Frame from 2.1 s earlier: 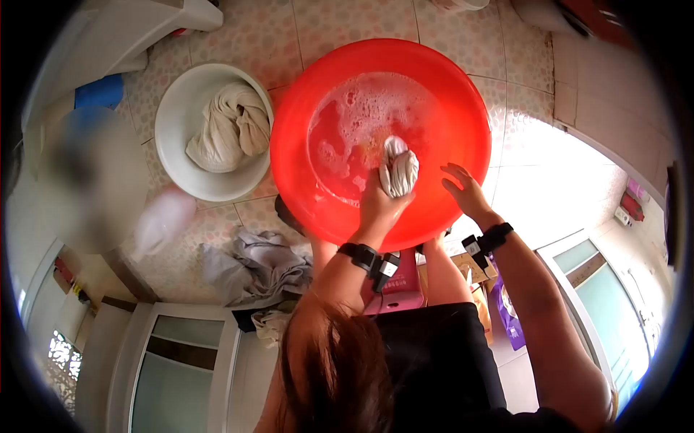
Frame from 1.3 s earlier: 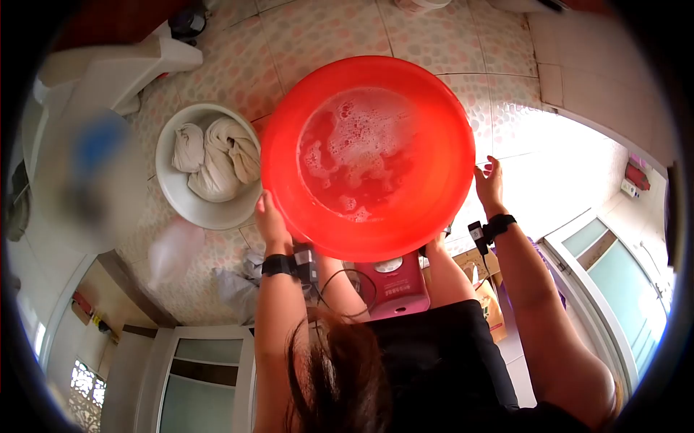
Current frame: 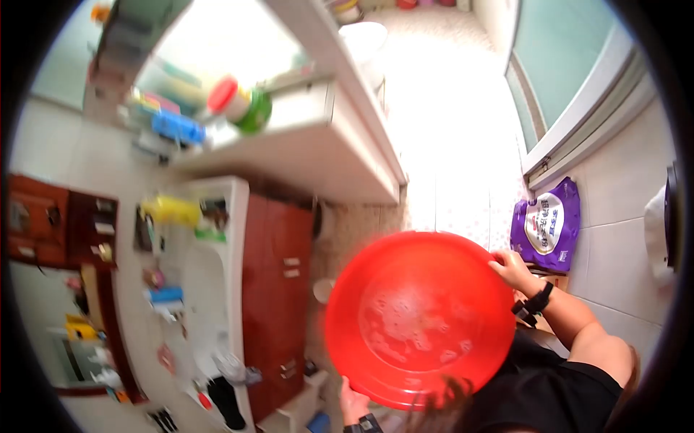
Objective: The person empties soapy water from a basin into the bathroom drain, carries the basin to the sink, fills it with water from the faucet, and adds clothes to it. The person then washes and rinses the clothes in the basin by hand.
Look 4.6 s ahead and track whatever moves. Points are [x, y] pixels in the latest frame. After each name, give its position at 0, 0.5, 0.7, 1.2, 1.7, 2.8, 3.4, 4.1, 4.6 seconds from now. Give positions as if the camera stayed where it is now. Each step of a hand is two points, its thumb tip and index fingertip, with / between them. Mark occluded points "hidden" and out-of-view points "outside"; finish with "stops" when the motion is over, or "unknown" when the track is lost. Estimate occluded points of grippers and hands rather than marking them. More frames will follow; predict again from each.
red plastic basin: [421, 319] [489, 231] [510, 195] [500, 99] [456, 16] outside outside outside outside
left hand: [342, 371]/[354, 363] [378, 230]/[392, 228] [404, 162]/[419, 167] [406, 74]/[413, 78] [388, 11]/[393, 13] outside outside outside/[316, 1] [314, 1]/[317, 2]
right hand: [490, 261]/[490, 258] [580, 224]/[579, 222] [599, 210]/[596, 210] [582, 109]/[578, 107] [520, 12]/[517, 12] outside outside outside outside

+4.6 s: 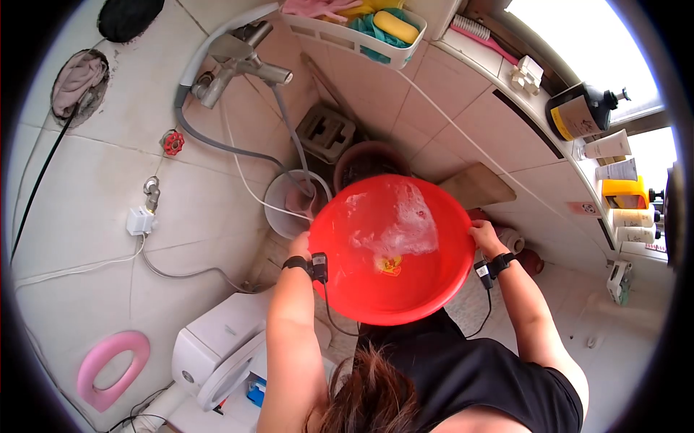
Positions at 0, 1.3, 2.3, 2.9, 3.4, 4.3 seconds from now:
red plastic basin: [391, 249] [398, 233] [381, 227] [386, 238] [383, 239] [381, 223]
left hand: [307, 227]/[313, 228] [315, 233]/[321, 229] [302, 258]/[292, 235] [300, 260]/[297, 246] [298, 248]/[301, 243] [294, 197]/[295, 190]
right hand: [468, 228]/[465, 225] [479, 189]/[474, 183] [464, 232]/[459, 230] [481, 214]/[475, 204] [474, 207]/[465, 206] [461, 208]/[459, 205]

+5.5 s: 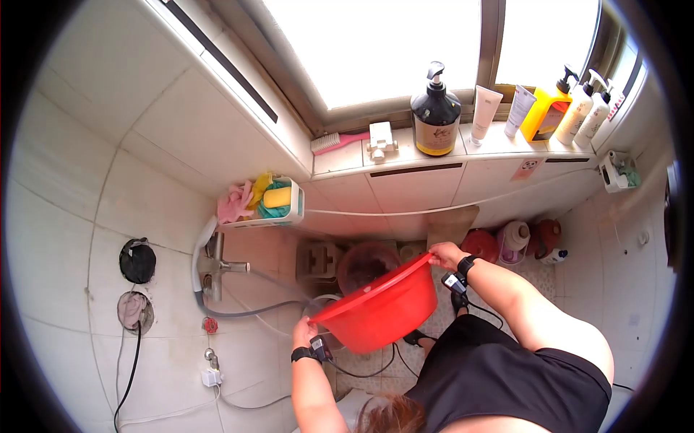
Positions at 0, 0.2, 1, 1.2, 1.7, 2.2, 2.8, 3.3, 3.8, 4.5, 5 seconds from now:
red plastic basin: [376, 303] [370, 293] [361, 312] [353, 321] [353, 323] [354, 323] [356, 325] [355, 329] [351, 338] [355, 333] [359, 273]
left hand: [306, 313]/[307, 314] [302, 311]/[304, 311] [313, 343]/[320, 337] [309, 350]/[314, 344] [306, 359]/[308, 351] [312, 360]/[313, 353] [317, 367]/[317, 359] [314, 369]/[317, 361] [315, 366]/[314, 360] [314, 332]/[304, 322] [333, 379]/[324, 370]
right hand: [429, 247]/[426, 246] [427, 245]/[424, 240] [441, 260]/[438, 249] [434, 267]/[429, 255] [362, 222]/[376, 219] [390, 220]/[389, 217] [395, 199]/[373, 226] [392, 214]/[370, 243] [419, 255]/[414, 259] [389, 314]/[390, 305] [391, 244]/[398, 247]

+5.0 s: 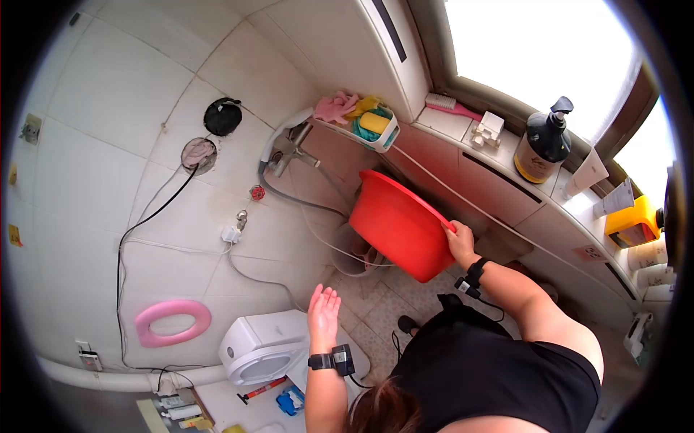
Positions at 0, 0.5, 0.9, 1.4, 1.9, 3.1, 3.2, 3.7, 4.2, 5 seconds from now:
red plastic basin: [402, 225] [390, 251] [376, 336] [343, 409] [321, 401] [327, 391] [326, 388] [321, 386] [320, 380] [336, 356]
left hand: [321, 293]/[320, 281] [327, 329]/[332, 321] [341, 370]/[369, 365] [341, 431]/[344, 428] outside/[332, 431] [328, 428]/[333, 417] [326, 427]/[333, 416] [323, 421]/[338, 410] [338, 405]/[355, 394] [357, 392]/[376, 384]
right hand: [443, 221]/[447, 227] [418, 259]/[421, 255] [405, 367]/[401, 365] [399, 423]/[388, 421] [442, 409]/[455, 404] [508, 353]/[514, 355] [500, 352]/[506, 354] [502, 342]/[506, 344] [517, 342]/[520, 345] [543, 359]/[542, 361]

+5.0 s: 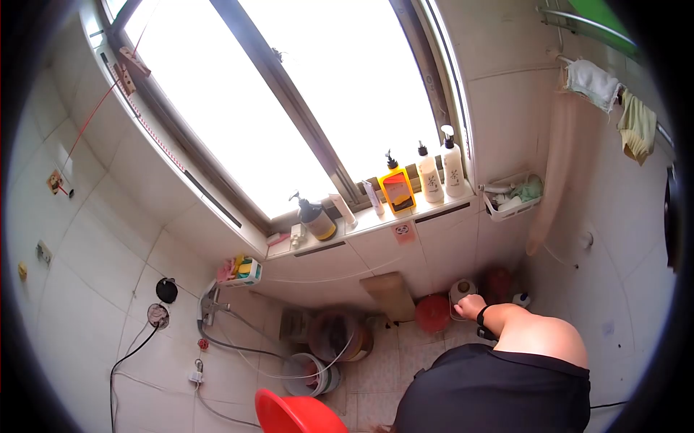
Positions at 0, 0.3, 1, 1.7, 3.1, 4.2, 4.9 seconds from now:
red plastic basin: [298, 416] outside outside outside hidden hidden hidden

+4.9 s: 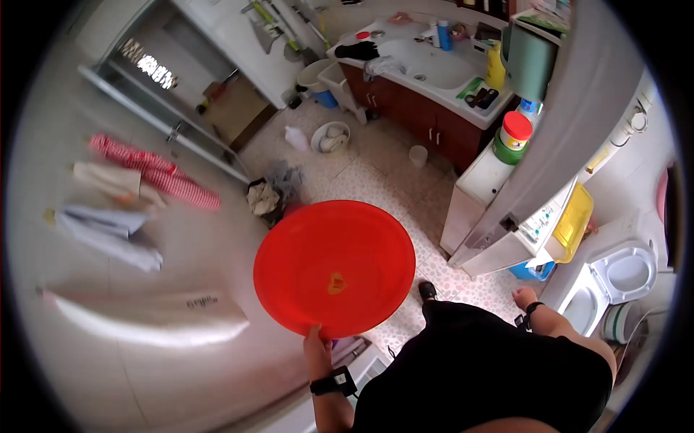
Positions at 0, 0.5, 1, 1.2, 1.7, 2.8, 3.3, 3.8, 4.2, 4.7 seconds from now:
red plastic basin: [334, 268] [308, 145] [283, 98] [272, 95] [260, 72] [343, 20] [367, 25] [386, 34] [390, 36] [388, 30]
bundle of grey clothes: [383, 68] [383, 68] [383, 68] [383, 68] [383, 68] [435, 33] [443, 24] [411, 12] [391, 43] [391, 43]
left hand: [314, 321]/[315, 320] [266, 187]/[273, 186] [243, 119]/[249, 119] [234, 119]/[240, 119] [230, 88]/[234, 91] [310, 18]/[316, 21] [348, 22]/[355, 27] [362, 34]/[365, 38] [360, 37]/[364, 43] [359, 38]/[355, 30]
right hand: [512, 290]/[515, 295] [482, 292]/[486, 297] [418, 176]/[422, 182] [393, 108]/[395, 92] [378, 73]/[364, 60] [428, 28]/[443, 19] [436, 18]/[451, 10] [409, 7]/outside [396, 22]/[403, 24] [437, 17]/[441, 30]

